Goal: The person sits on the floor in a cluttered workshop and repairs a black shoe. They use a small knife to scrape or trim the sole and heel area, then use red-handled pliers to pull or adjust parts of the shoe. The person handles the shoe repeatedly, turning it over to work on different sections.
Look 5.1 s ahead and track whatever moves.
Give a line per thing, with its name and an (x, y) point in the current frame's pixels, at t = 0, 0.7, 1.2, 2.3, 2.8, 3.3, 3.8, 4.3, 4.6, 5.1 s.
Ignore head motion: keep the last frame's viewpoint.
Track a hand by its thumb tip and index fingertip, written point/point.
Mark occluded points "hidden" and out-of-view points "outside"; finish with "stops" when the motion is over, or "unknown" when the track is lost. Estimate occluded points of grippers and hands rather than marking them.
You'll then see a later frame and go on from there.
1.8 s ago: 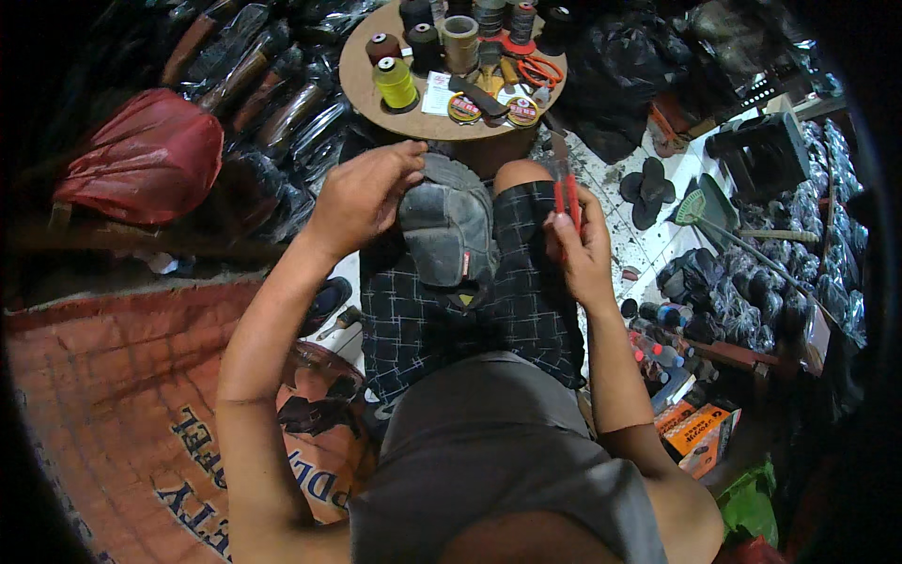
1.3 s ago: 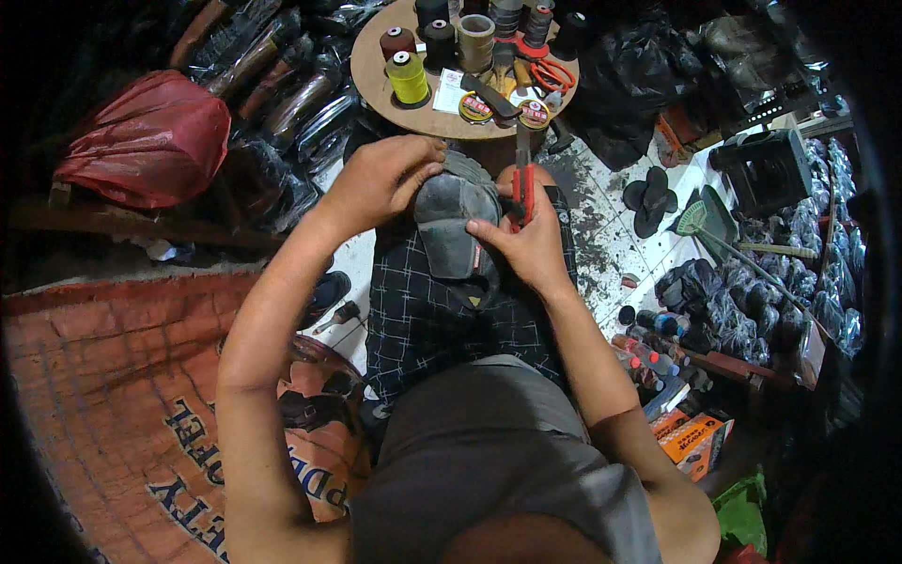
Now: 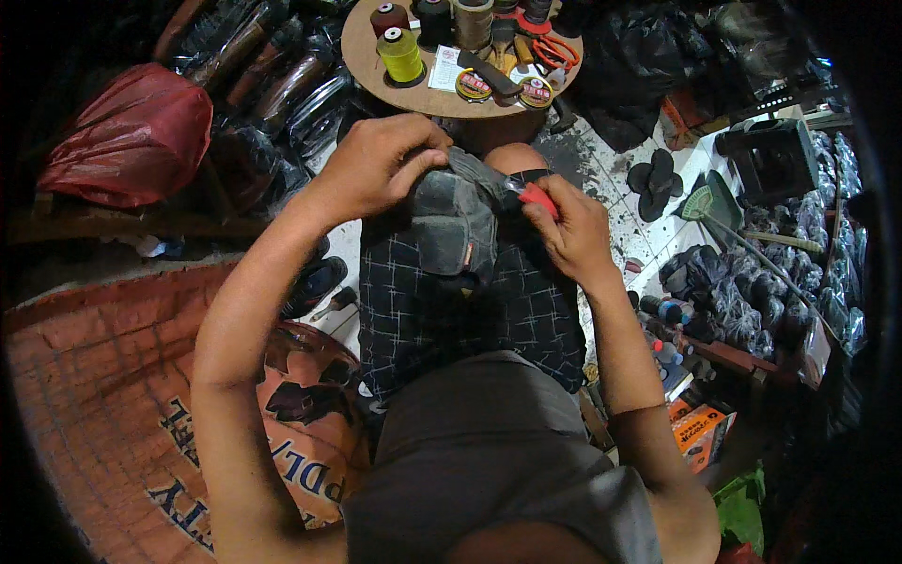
red-handled utility knife: (528, 193) (504, 188) (499, 191) (494, 180) (577, 146) (565, 161) (508, 175) (486, 174) stops
left hand: (441, 157)/(440, 145) (432, 157)/(428, 150) (430, 155)/(426, 148) (423, 156)/(419, 154) (416, 170)/(413, 161) (439, 184)/(440, 160) (424, 160)/(418, 153) (422, 156)/(417, 150) (425, 157)/(420, 151) (413, 154)/(408, 152)
right hand: (518, 207)/(533, 192) (499, 202)/(526, 188) (488, 208)/(516, 187) (474, 196)/(511, 175) (548, 140)/(577, 151) (549, 156)/(572, 175) (490, 187)/(520, 175) (463, 189)/(509, 176) (478, 182)/(522, 170) (474, 187)/(518, 178)

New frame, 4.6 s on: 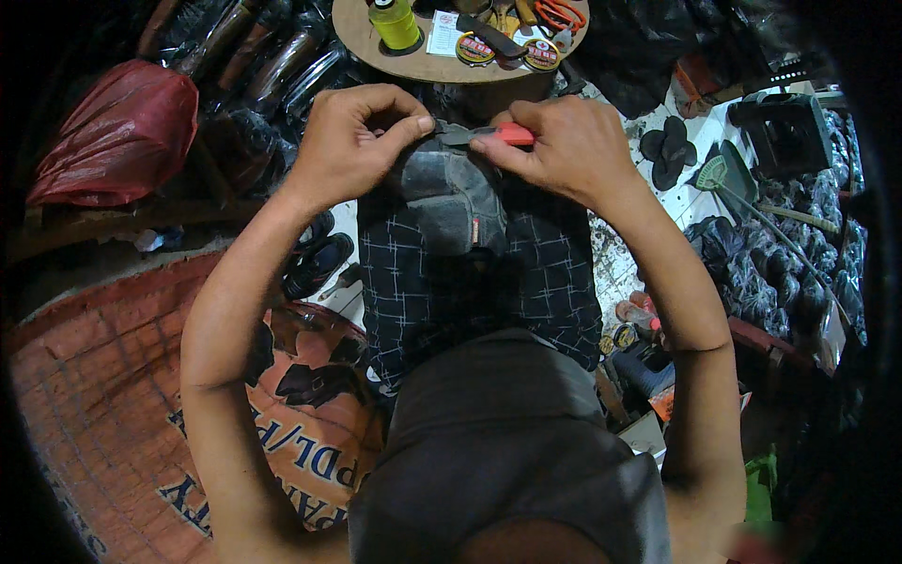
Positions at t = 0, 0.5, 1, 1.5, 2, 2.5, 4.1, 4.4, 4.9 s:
worn black shoe: (451, 190) (445, 191) (445, 193) (457, 191) (456, 175) (446, 163) (457, 147) (466, 164) (484, 185)
red-handled utility knife: (500, 134) (498, 136) (490, 132) (601, 79) (532, 125) (533, 135) (545, 184) (570, 203) (642, 152)
left hand: (425, 121)/(419, 116) (412, 119)/(406, 118) (417, 123)/(411, 119) (439, 138)/(435, 117) (449, 124)/(442, 98) (393, 96)/(372, 101) (471, 156)/(402, 92) (460, 150)/(439, 95) (486, 153)/(475, 115)
right hand: (484, 146)/(531, 133) (479, 151)/(527, 142) (468, 147)/(521, 137) (595, 83)/(602, 122) (465, 180)/(501, 143) (463, 187)/(512, 141) (466, 186)/(510, 174) (510, 205)/(541, 203) (626, 149)/(615, 171)

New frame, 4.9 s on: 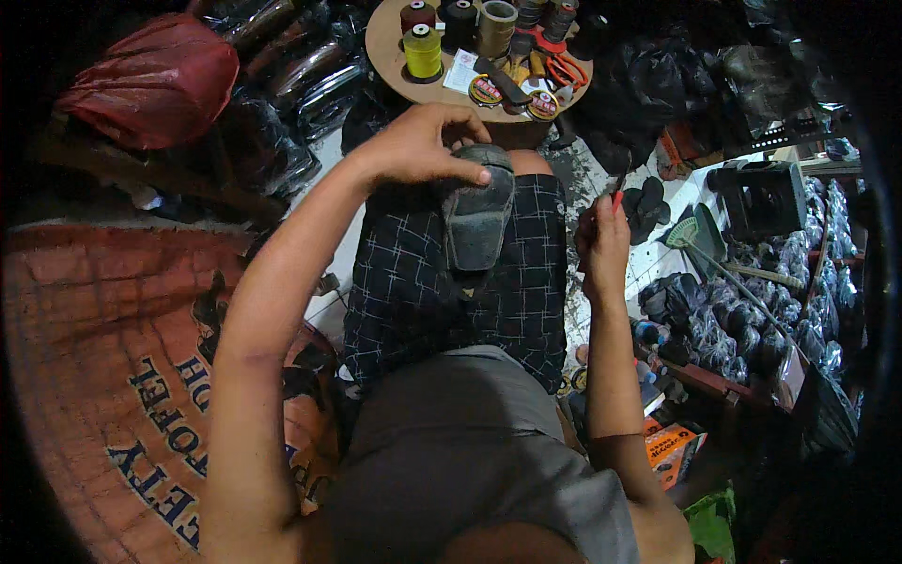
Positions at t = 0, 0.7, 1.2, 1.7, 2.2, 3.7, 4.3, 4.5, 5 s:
red-handled utility knife: (617, 197) (533, 181) (504, 167) (504, 167) (493, 166) (601, 212) (513, 170) stops
left hand: (484, 180)/(479, 147) (479, 131)/(474, 129) (492, 147)/(481, 138) (492, 150)/(483, 145) (488, 151)/(482, 149) (477, 158)/(470, 143) (494, 149)/(476, 144) (498, 150)/(480, 144) (500, 152)/(483, 146)
right hand: (604, 194)/(591, 212) (550, 202)/(549, 173) (524, 182)/(518, 155) (524, 181)/(516, 154) (516, 178)/(508, 152) (598, 223)/(605, 202) (534, 186)/(534, 159) (531, 182)/(530, 157) (539, 180)/(533, 156)

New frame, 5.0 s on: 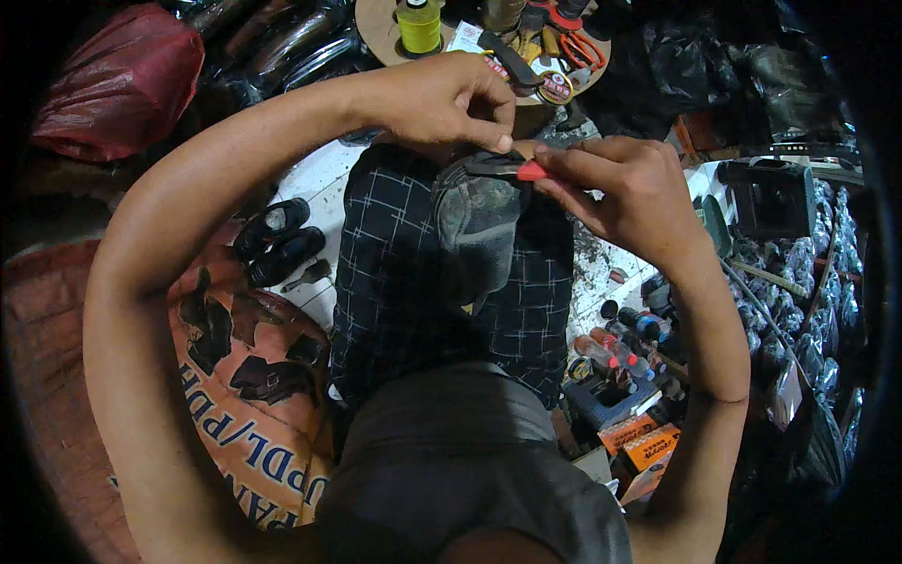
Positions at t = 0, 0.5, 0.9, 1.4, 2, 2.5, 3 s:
red-handled utility knife: (523, 169) (536, 179) (506, 173) (555, 173) (519, 177) (573, 187) (551, 149)
left hand: (509, 152)/(488, 141) (510, 154)/(489, 147) (513, 156)/(491, 150) (513, 156)/(493, 149) (514, 155)/(489, 151) (503, 159)/(487, 148) (476, 198)/(470, 142)
right hand: (553, 188)/(549, 160) (561, 199)/(566, 173) (535, 186)/(539, 164) (572, 191)/(577, 169) (543, 192)/(547, 169) (597, 204)/(600, 182) (505, 205)/(523, 149)

